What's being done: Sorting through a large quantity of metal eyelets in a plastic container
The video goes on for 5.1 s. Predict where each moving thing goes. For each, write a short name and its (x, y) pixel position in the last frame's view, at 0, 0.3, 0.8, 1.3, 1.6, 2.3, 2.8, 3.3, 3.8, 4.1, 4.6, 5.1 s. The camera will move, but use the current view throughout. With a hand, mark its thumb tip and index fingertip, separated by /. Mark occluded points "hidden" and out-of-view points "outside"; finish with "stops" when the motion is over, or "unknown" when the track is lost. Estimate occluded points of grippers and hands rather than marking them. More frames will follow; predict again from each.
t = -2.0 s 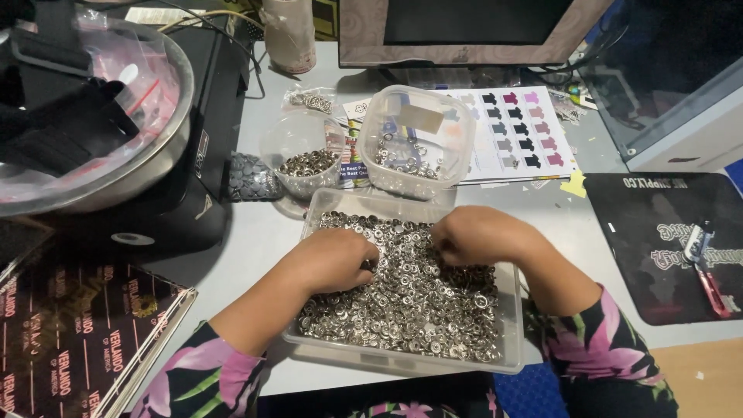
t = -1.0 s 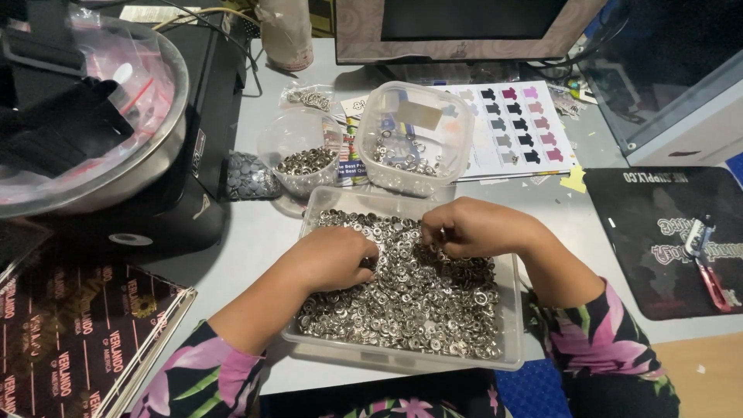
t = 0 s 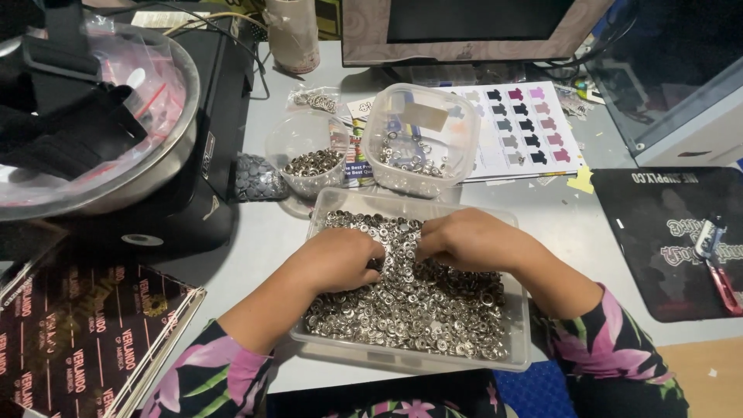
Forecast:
small silver metal eyelet: hidden hidden hidden hidden hidden hidden (431, 195) (446, 163) (447, 162) hidden hidden hidden
right hand: (435, 254)/(418, 263) (429, 264)/(419, 265) (431, 267)/(428, 264) (469, 157)/(462, 156) (463, 160)/(453, 155) (474, 241)/(471, 250) (440, 199)/(432, 199) (456, 165)/(446, 162) (457, 165)/(445, 160) (487, 234)/(487, 242) (463, 245)/(465, 254) (458, 187)/(445, 184)

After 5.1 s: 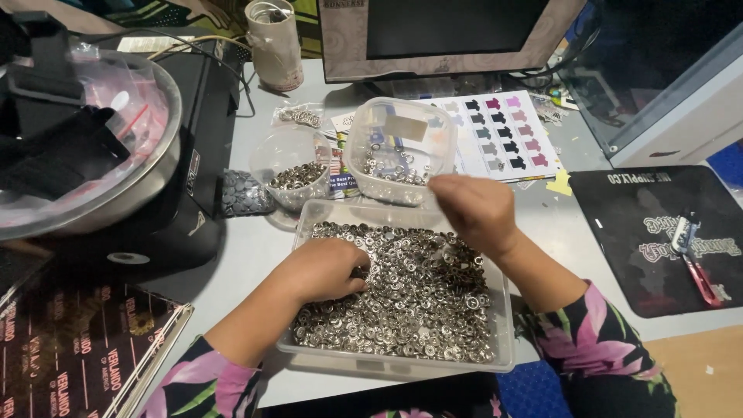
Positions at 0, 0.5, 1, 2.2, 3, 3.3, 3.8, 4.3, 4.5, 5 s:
right hand: (439, 194)/(426, 192) (442, 171)/(434, 171) (428, 270)/(409, 271) (437, 262)/(428, 267) (424, 280)/(422, 281) (428, 279)/(422, 276) (439, 274)/(438, 271) (426, 285)/(419, 282) stops

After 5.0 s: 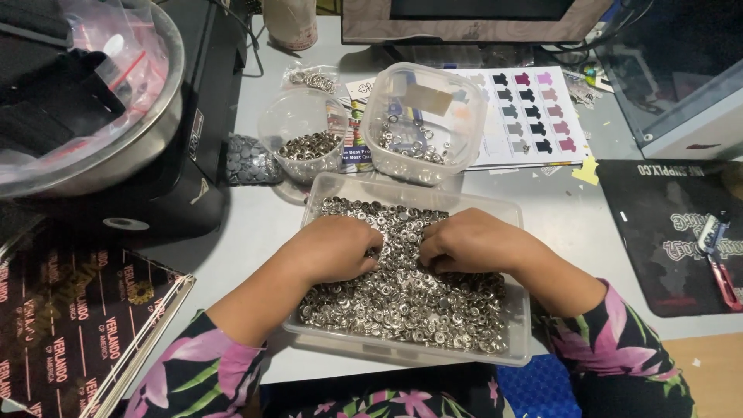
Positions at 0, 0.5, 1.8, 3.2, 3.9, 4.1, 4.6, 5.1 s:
left hand: (371, 264)/(376, 254) (371, 265)/(377, 252) (370, 266)/(377, 252) (370, 264)/(379, 250) (373, 262)/(379, 250) (372, 263)/(378, 250) (370, 287)/(377, 255) (369, 272)/(379, 269)
right hand: (435, 268)/(432, 268) (433, 260)/(418, 261) (441, 269)/(440, 272) (456, 247)/(446, 247) (451, 265)/(450, 262) (453, 215)/(441, 217) (434, 251)/(414, 240) (454, 292)/(419, 302)

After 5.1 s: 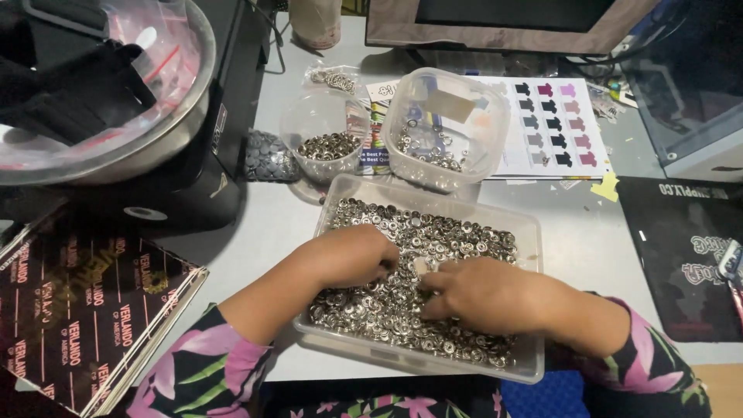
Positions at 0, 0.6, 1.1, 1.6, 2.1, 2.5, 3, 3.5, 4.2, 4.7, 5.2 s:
small silver metal eyelet: hidden hidden hidden hidden hidden (403, 271) (315, 138) hidden hidden hidden hidden
small silver metal eyelet: hidden hidden hidden hidden hidden hidden hidden hidden hidden (420, 248) (479, 144)
left hand: (381, 276)/(391, 274) (399, 254)/(411, 258) (393, 253)/(415, 246) (374, 299)/(385, 287) (378, 300)/(390, 298) (395, 273)/(401, 273) (311, 145)/(309, 141) (367, 269)/(381, 259) (384, 252)/(393, 251) (389, 245)/(401, 242) (391, 250)/(400, 249)
right hand: (465, 303)/(429, 310) (461, 267)/(455, 268) (438, 275)/(420, 279) (449, 291)/(435, 297) (431, 296)/(414, 304) (443, 295)/(424, 300) (440, 281)/(441, 287) (430, 271)/(429, 274) (453, 267)/(449, 266) (435, 257)/(430, 252) (488, 144)/(485, 148)

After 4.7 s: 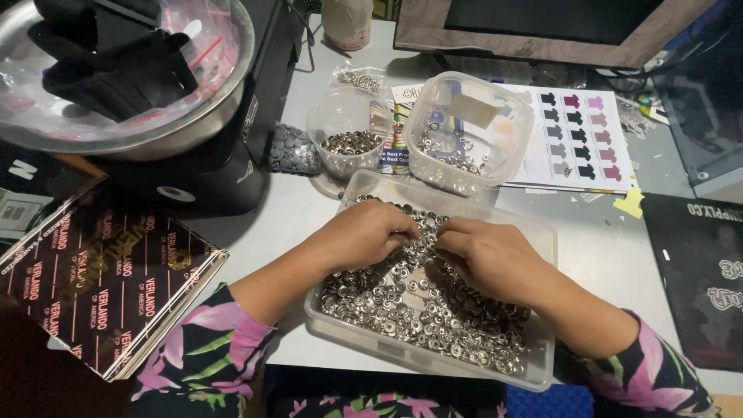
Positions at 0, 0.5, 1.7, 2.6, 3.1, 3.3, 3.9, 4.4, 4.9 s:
small silver metal eyelet: (434, 247) (500, 149) hidden hidden hidden hidden hidden hidden hidden
small silver metal eyelet: hidden hidden (428, 223) (497, 142) (493, 148) (492, 151) hidden hidden hidden
left hand: (403, 240)/(416, 239) (405, 246)/(414, 245) (410, 231)/(426, 211) (409, 259)/(424, 252) (396, 258)/(410, 244) (397, 255)/(407, 233) (379, 240)/(399, 236) (392, 197)/(405, 195) (367, 227)/(380, 233)
right hand: (449, 256)/(443, 251) (509, 149)/(506, 153) (438, 240)/(434, 230) (503, 150)/(496, 140) (500, 149)/(492, 148) (497, 150)/(493, 148) (458, 224)/(438, 222) (446, 242)/(445, 246) (468, 245)/(460, 249)

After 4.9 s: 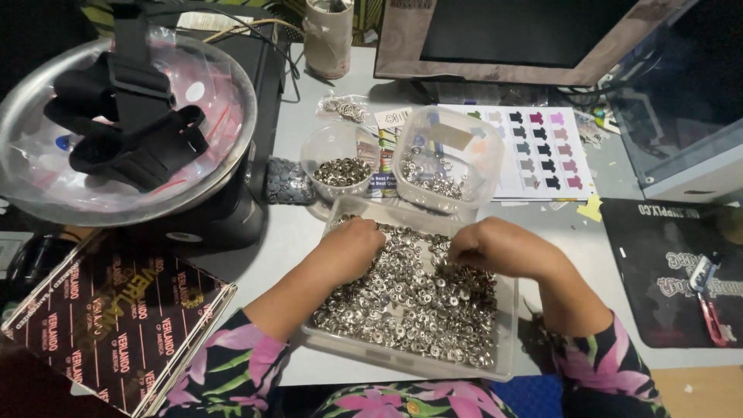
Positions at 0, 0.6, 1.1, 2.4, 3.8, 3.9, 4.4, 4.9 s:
small silver metal eyelet: hidden (440, 254) (483, 159) (469, 176) hidden hidden hidden hidden
small silver metal eyelet: hidden hidden hidden hidden (465, 190) (482, 170) hidden hidden
left hand: (365, 250)/(376, 253) (358, 248)/(363, 255) (361, 247)/(358, 252) (358, 248)/(352, 251) (384, 227)/(395, 219) (369, 230)/(386, 222) (377, 266)/(393, 250) (375, 262)/(380, 262)
right hand: (457, 263)/(450, 266) (453, 252)/(444, 255) (493, 163)/(482, 156) (478, 178)/(471, 174) (475, 193)/(462, 194) (493, 173)/(479, 176) (470, 199)/(462, 188) (449, 284)/(439, 287)

